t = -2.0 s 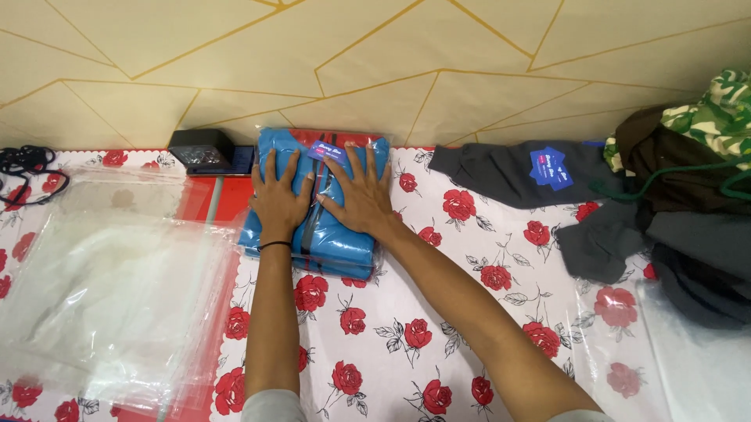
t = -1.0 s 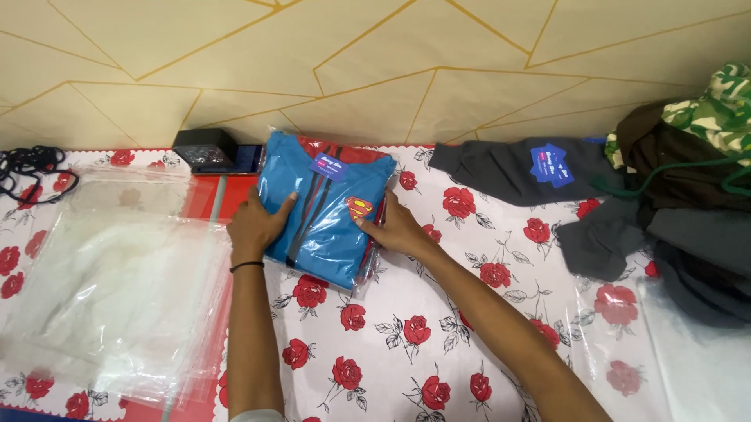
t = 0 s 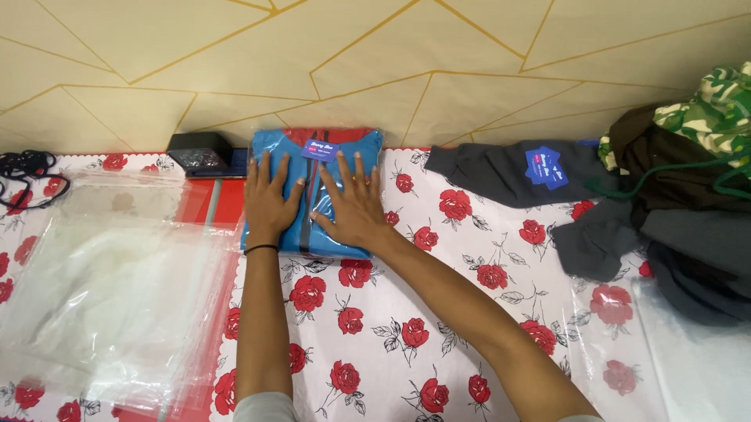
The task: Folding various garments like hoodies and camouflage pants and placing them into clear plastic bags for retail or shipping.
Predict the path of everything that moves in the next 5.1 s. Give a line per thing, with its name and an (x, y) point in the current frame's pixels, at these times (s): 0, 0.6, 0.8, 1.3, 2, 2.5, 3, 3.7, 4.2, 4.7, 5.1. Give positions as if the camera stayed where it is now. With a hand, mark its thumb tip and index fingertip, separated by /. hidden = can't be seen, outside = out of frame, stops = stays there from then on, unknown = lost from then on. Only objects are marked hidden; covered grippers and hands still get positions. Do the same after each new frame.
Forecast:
left hand: (301, 182)/(287, 156) (304, 180)/(291, 157) (305, 181)/(292, 159) (304, 181)/(291, 159) (304, 181)/(291, 158) (304, 181)/(291, 158) (305, 181)/(295, 160) (568, 138)/(575, 124) outside outside outside
right hand: (313, 214)/(322, 168) (316, 216)/(322, 173) (316, 216)/(323, 173) (317, 217)/(323, 174) (317, 217)/(323, 174) (318, 218)/(324, 173) (404, 210)/(401, 178) outside outside outside outside

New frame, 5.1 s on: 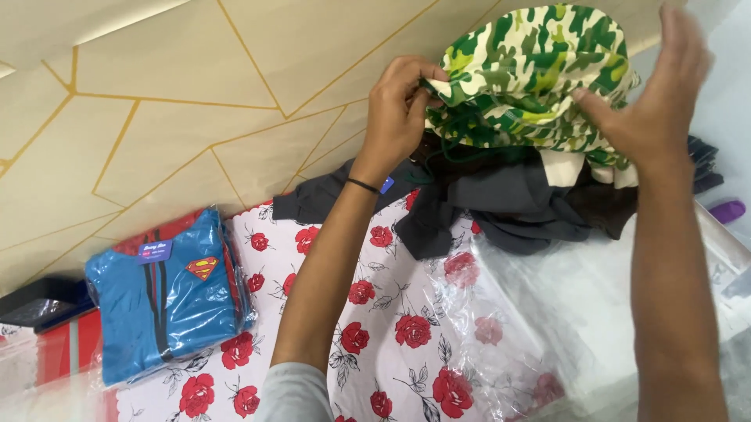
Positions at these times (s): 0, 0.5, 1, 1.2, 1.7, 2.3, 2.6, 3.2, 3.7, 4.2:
green camouflage hoodie: (530, 76) (522, 116) (478, 121) (459, 127) (486, 106) (416, 137) (364, 213) (335, 299) (322, 356) (299, 339)
left hand: (419, 87)/(446, 79) (425, 162)/(436, 80) (412, 172)/(407, 162) (391, 165)/(384, 157) (321, 189)/(315, 186) (299, 216)/(292, 217) (276, 240)/(270, 243) (228, 301)/(221, 309) (204, 338)/(199, 348) (120, 367)/(111, 382)
right hand: (578, 86)/(653, 15) (510, 173)/(501, 157) (488, 146)/(465, 138) (528, 122)/(527, 52) unknown

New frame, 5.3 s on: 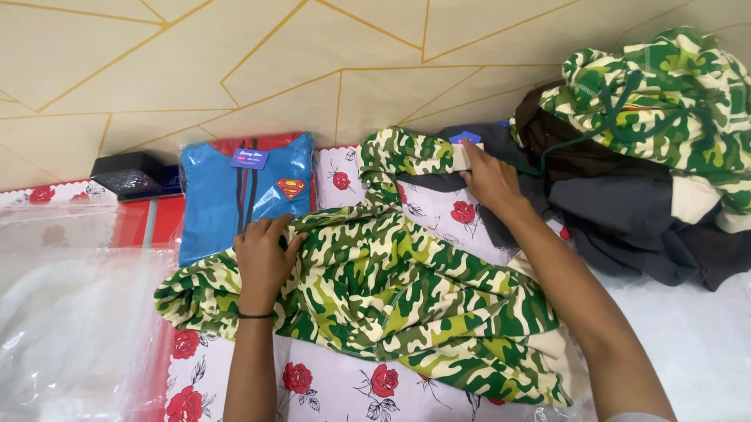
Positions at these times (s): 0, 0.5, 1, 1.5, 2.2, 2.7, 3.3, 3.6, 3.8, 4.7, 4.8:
green camouflage hoodie: (381, 287) (374, 292) (383, 300) (384, 293) (382, 252) (375, 235) (379, 240) (381, 247) (383, 263) stops
left hand: (304, 235)/(289, 220) (267, 232)/(262, 232) (281, 231)/(276, 216) (281, 208)/(278, 203) (226, 183)/(230, 181) (241, 170)/(228, 163) (321, 285)/(320, 253) (303, 301)/(307, 293) (294, 328)/(303, 317) (274, 193)/(278, 183) (260, 188)/(262, 180)
right hand: (465, 176)/(463, 143) (426, 169)/(423, 128) (511, 279)/(511, 269) (503, 294)/(516, 289) (519, 166)/(524, 159) (481, 164)/(481, 136) (505, 248)/(497, 240) (535, 340)/(524, 345) (524, 345)/(517, 354) (497, 155)/(497, 136) (501, 151)/(500, 141)

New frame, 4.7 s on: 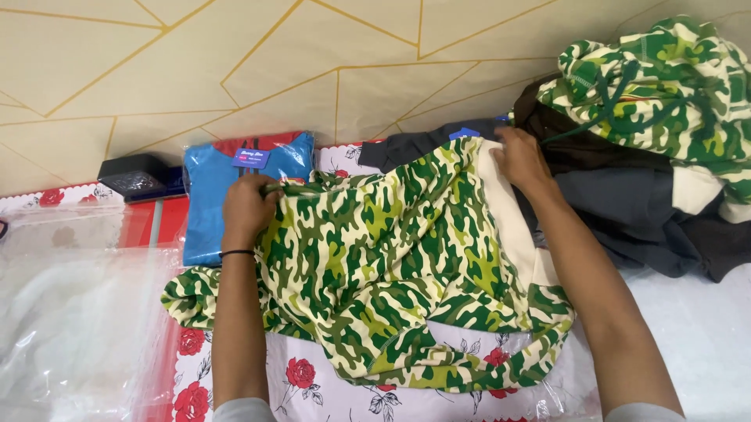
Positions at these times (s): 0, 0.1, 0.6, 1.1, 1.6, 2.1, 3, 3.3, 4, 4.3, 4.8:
green camouflage hoodie: (387, 260) (387, 257) (380, 246) (370, 251) (363, 252) (362, 253) (366, 249) (367, 248) (380, 246) (378, 241) (373, 243)
left hand: (277, 192)/(280, 182) (263, 187)/(264, 180) (241, 176)/(229, 176) (259, 232)/(243, 245) (225, 236)/(215, 246) (219, 232)/(213, 253) (287, 222)/(267, 197) (287, 220)/(268, 198) (269, 165)/(255, 163) (263, 149)/(250, 149) (294, 211)/(283, 198)
right hand: (498, 150)/(497, 131) (502, 145)/(501, 136) (499, 145)/(500, 134) (450, 225)/(463, 187) (452, 238)/(463, 201) (455, 236)/(463, 201) (437, 247)/(443, 210) (453, 233)/(458, 210) (489, 147)/(492, 140) (493, 139)/(500, 134) (477, 207)/(478, 188)

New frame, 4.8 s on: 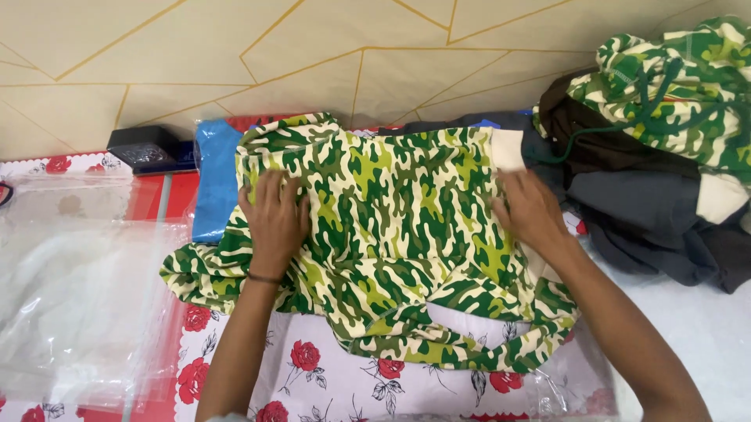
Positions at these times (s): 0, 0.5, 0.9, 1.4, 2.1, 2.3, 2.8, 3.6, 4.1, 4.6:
green camouflage hoodie: (385, 232) (381, 238) (382, 237) (383, 240) (384, 249) (387, 251) (389, 250) (391, 263) (391, 258) (389, 247)
left hand: (306, 194)/(297, 180) (350, 334)/(348, 296) (323, 335)/(330, 327) (370, 376)/(374, 344) (329, 327)/(324, 340) (298, 307)/(280, 328) (260, 306)/(263, 316) (275, 238)/(263, 224) (256, 158)/(239, 156) (230, 148)/(226, 142)
right hand: (493, 201)/(496, 182) (501, 327)/(500, 309) (505, 338)/(501, 325) (531, 359)/(528, 347) (534, 300)/(555, 276) (539, 300)/(559, 295) (551, 298)/(570, 293) (498, 212)/(502, 188) (515, 142)/(515, 142) (514, 134)/(519, 132)

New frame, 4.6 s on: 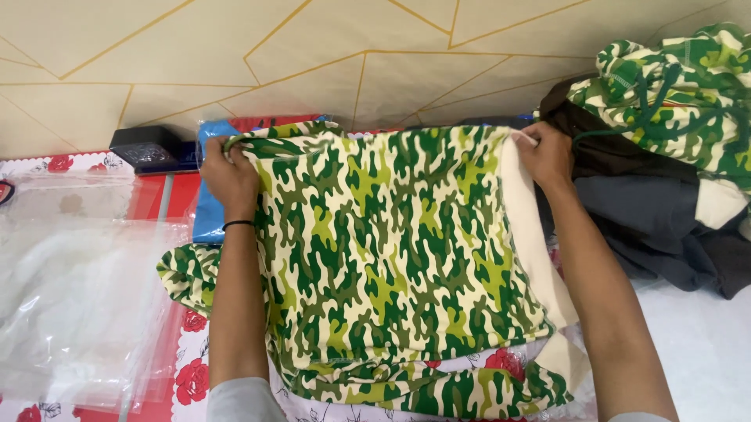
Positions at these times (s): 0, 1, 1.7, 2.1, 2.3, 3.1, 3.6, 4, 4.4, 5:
left hand: (233, 148)/(230, 142) (389, 174)/(372, 149) (343, 165)/(316, 133) (317, 161)/(293, 135) (279, 156)/(283, 137) (277, 183)/(263, 160) (259, 227)/(243, 199) (238, 241)/(208, 214) (217, 261)/(174, 242) (193, 294)/(183, 279)
right hand: (515, 139)/(520, 136) (458, 179)/(473, 151) (453, 186)/(480, 146) (452, 184)/(480, 147) (453, 183)/(479, 147) (458, 173)/(480, 147) (353, 243)/(352, 202) (360, 243)/(361, 201) (321, 296)/(301, 255) (326, 292)/(306, 261)

